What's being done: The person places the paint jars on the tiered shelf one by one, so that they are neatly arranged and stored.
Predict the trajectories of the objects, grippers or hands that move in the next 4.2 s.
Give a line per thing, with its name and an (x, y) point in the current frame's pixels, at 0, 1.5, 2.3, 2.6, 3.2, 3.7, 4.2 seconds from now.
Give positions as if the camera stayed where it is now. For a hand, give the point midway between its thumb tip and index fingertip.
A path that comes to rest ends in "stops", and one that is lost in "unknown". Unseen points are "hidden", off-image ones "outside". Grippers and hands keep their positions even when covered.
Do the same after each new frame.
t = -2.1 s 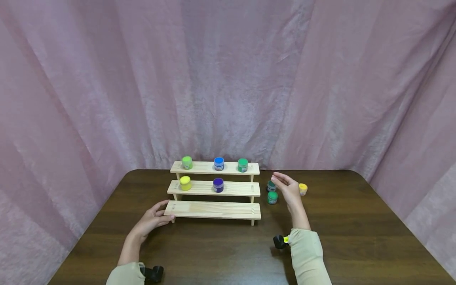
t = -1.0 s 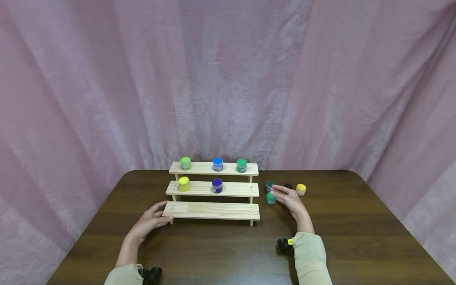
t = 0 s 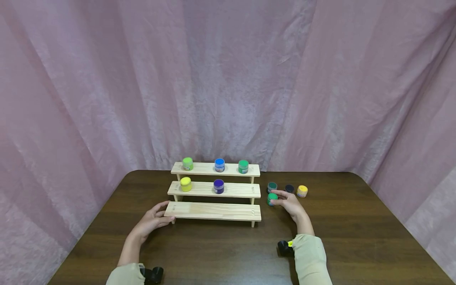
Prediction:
green paint jar: (272, 199) (275, 194) (276, 186) (274, 181) (263, 181) (255, 183) (247, 185)
right hand: (268, 194) (271, 189) (273, 180) (271, 176) (260, 175) (251, 177) (243, 181)

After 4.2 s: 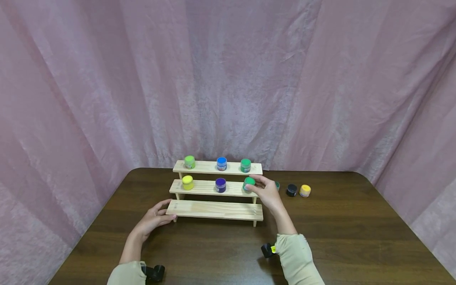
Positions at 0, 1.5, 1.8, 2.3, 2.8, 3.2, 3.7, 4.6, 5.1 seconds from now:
right hand: (245, 180) (241, 181) (243, 179) (253, 174) (264, 170) (280, 170) (295, 170) (307, 178) (307, 181)

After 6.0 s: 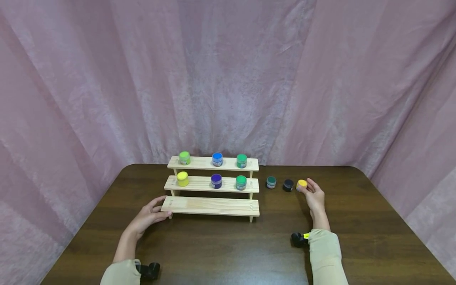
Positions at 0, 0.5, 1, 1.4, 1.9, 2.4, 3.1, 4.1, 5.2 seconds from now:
golden yellow paint jar: (301, 185) (301, 186) (301, 186) (302, 186) (305, 184) (306, 179) (305, 173) (284, 159) (218, 173)
right hand: (301, 182) (300, 183) (299, 185) (300, 183) (303, 182) (305, 176) (302, 168) (282, 156) (215, 171)

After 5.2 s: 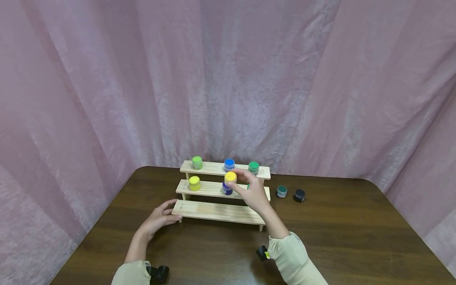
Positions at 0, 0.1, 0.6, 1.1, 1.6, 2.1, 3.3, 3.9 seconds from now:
golden yellow paint jar: (230, 179) (226, 181) (203, 194) (193, 200) (192, 202) (189, 207) stops
right hand: (228, 176) (223, 178) (199, 192) (191, 198) (190, 200) (187, 205) (197, 193) (215, 174)

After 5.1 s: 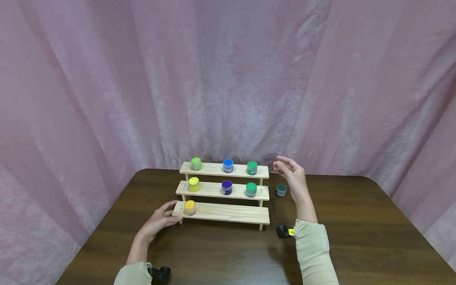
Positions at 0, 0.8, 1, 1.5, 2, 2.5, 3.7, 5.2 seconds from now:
right hand: (274, 159) (292, 165) (294, 167) (296, 171) (295, 175) (296, 178) (294, 188) (294, 187)

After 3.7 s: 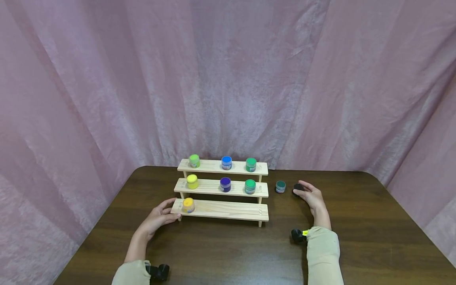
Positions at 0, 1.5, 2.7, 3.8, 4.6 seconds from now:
black paint jar: (298, 189) (298, 187) (297, 179) (288, 167) (265, 166)
right hand: (294, 185) (294, 184) (295, 174) (285, 164) (262, 163)

